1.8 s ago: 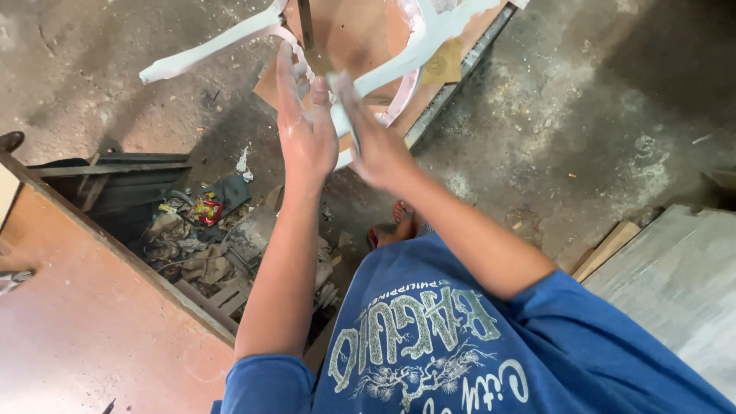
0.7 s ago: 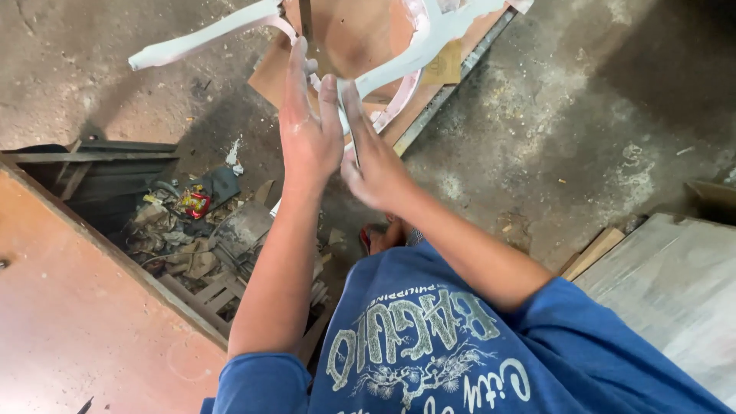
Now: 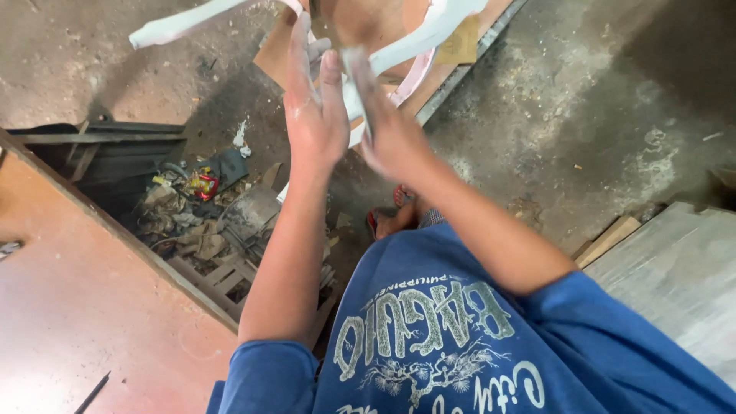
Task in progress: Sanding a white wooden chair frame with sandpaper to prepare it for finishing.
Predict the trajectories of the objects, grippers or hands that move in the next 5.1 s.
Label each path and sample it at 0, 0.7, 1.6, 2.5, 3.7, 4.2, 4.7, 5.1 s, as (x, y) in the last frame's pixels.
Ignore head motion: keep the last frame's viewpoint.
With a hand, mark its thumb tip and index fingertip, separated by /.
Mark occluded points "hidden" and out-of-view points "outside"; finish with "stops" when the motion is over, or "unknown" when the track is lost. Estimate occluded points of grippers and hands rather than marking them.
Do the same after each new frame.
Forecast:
white wooden chair frame: (428, 32) (438, 28) (459, 18) (468, 14) (456, 22) outside outside outside
folded grey sandpaper: (354, 78) (345, 48) (359, 67) (427, 31) (372, 51) (434, 35) (471, 7) (540, 21)
left hand: (327, 59)/(302, 14) (328, 55)/(299, 11) (331, 56)/(303, 16) (323, 57)/(305, 21) (334, 58)/(324, 18) (370, 80)/(353, 58) (369, 78)/(356, 76) (366, 80)/(367, 61)
right hand: (368, 133)/(360, 55) (374, 112)/(355, 35) (369, 115)/(369, 47) (408, 83)/(421, 20) (375, 101)/(387, 45) (428, 59)/(451, 8) (460, 41)/outside (540, 27)/(549, 10)

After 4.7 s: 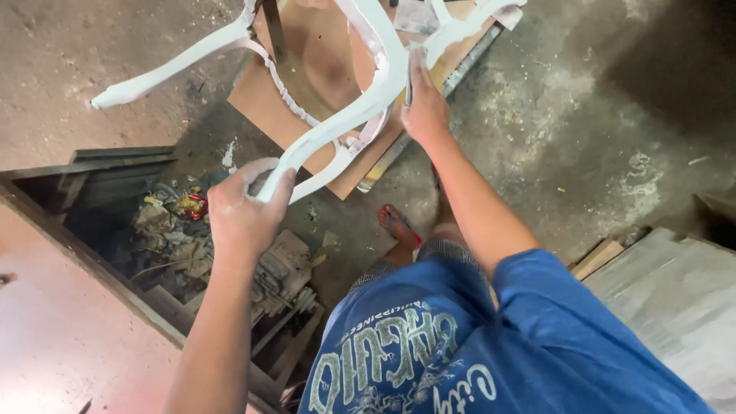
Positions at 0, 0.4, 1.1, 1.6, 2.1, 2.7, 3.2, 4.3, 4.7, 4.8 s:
white wooden chair frame: (391, 69) (385, 33) (327, 61) (274, 93) (278, 86) (277, 71) (270, 79) (282, 120) (293, 122) (290, 138)
folded grey sandpaper: (412, 71) (478, 86) (282, 153) (276, 178) (266, 193) (269, 177) (265, 175) (395, 171) (347, 160) (329, 193)
left hand: (288, 171)/(279, 164) (281, 178)/(282, 159) (230, 214)/(249, 190) (228, 214)/(239, 198) (230, 215)/(237, 197) (224, 216)/(234, 200) (227, 209)/(237, 198) (228, 212)/(238, 197) (225, 230)/(235, 205) (229, 227)/(236, 204)
right hand: (405, 102)/(407, 49) (479, 92)/(486, 75) (308, 159)/(275, 160) (298, 193)/(267, 202) (297, 199)/(263, 211) (296, 187)/(274, 200) (300, 190)/(269, 205) (398, 177)/(404, 158) (350, 187)/(371, 180) (329, 209)/(342, 207)

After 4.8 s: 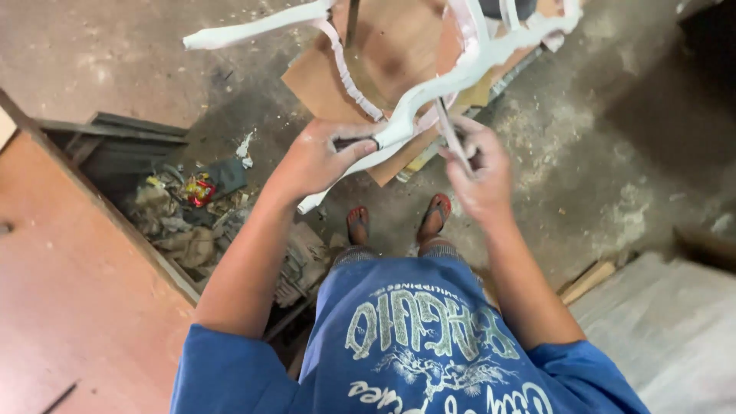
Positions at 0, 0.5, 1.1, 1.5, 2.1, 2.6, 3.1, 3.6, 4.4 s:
white wooden chair frame: (474, 55) (445, 77) (453, 92) (466, 82) (472, 83) (468, 81) (464, 83) (468, 72) (472, 56)
folded grey sandpaper: (452, 136) (415, 104) (419, 95) (393, 131) (393, 128) (428, 110) (420, 118) (390, 131) (382, 147)
left hand: (375, 144)/(383, 125) (370, 143)/(376, 133) (377, 148)/(371, 143) (374, 147)/(383, 130) (372, 148)/(383, 127) stops
right hand: (446, 153)/(465, 150) (389, 159)/(420, 108) (400, 156)/(426, 98) (389, 182)/(399, 121) (379, 173)/(404, 116) (379, 150)/(422, 114) (380, 150)/(424, 115) (395, 178)/(401, 113) (400, 193)/(388, 128)

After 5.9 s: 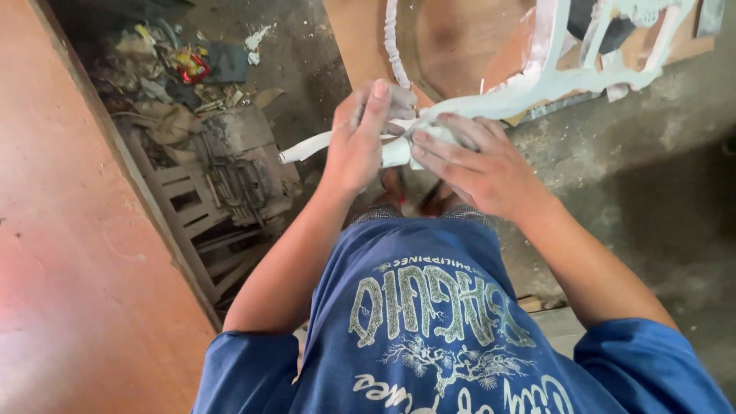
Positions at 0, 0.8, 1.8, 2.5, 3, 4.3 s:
white wooden chair frame: (541, 63) outside outside outside outside (551, 11)
folded grey sandpaper: (432, 143) (440, 133) (545, 80) (551, 19) outside (645, 125)
left hand: (386, 84)/(411, 98) (354, 84)/(384, 70) (426, 112)/(416, 99) (407, 143)/(409, 145) (407, 144)/(408, 149) (492, 104)/(495, 90)
right hand: (438, 178)/(415, 156) (448, 158)/(415, 156) (551, 102)/(533, 83) (581, 34)/(536, 25) outside (630, 138)/(640, 115)

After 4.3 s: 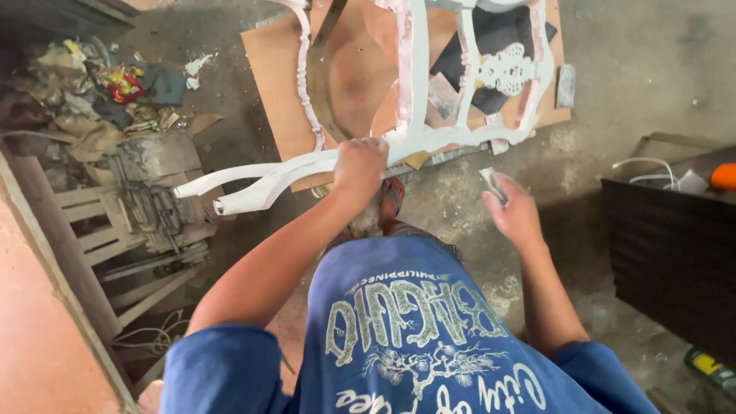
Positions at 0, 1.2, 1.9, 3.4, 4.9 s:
white wooden chair frame: (414, 86) (412, 117) (410, 98) (426, 55) (419, 96)
folded grey sandpaper: (493, 185) (450, 292) (443, 304) (550, 241) (505, 125)
left hand: (372, 158)/(375, 146) (270, 217)/(252, 197) (222, 193)/(209, 215) (427, 125)/(416, 85) (441, 79)/(407, 60)
right hand: (482, 195)/(491, 176) (449, 298)/(457, 298) (443, 307)/(446, 312) (549, 245)/(549, 244) (517, 130)/(484, 122)

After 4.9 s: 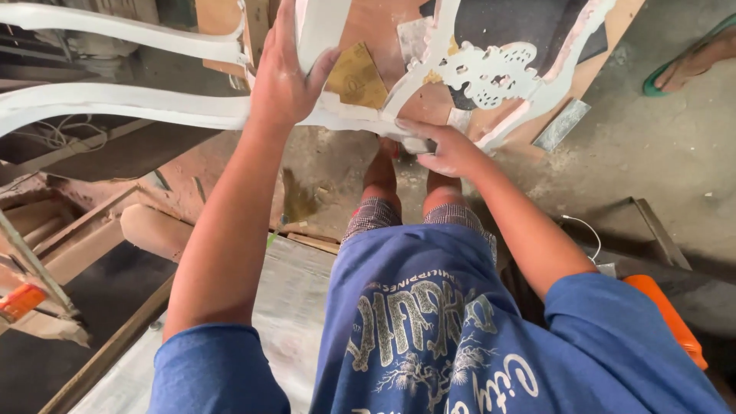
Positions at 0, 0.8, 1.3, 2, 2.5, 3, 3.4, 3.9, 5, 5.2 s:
white wooden chair frame: (322, 52) outside outside outside outside outside outside outside stops
folded grey sandpaper: (416, 145) (511, 143) (364, 121) outside outside (381, 151) (361, 200) (268, 254) (336, 383) (339, 372)
left hand: (336, 54)/outside (263, 105)/(257, 41) (60, 88)/(49, 36) outside outside outside outside (249, 271)/(265, 231) (328, 409)/(337, 374) (330, 392)/(343, 362)
right hand: (423, 158)/(398, 126) (491, 134)/(502, 133) (348, 121)/(357, 120) outside outside (362, 142)/(382, 149) (357, 201)/(386, 197) (283, 254)/(300, 250) (333, 383)/(347, 368) (341, 375)/(349, 360)

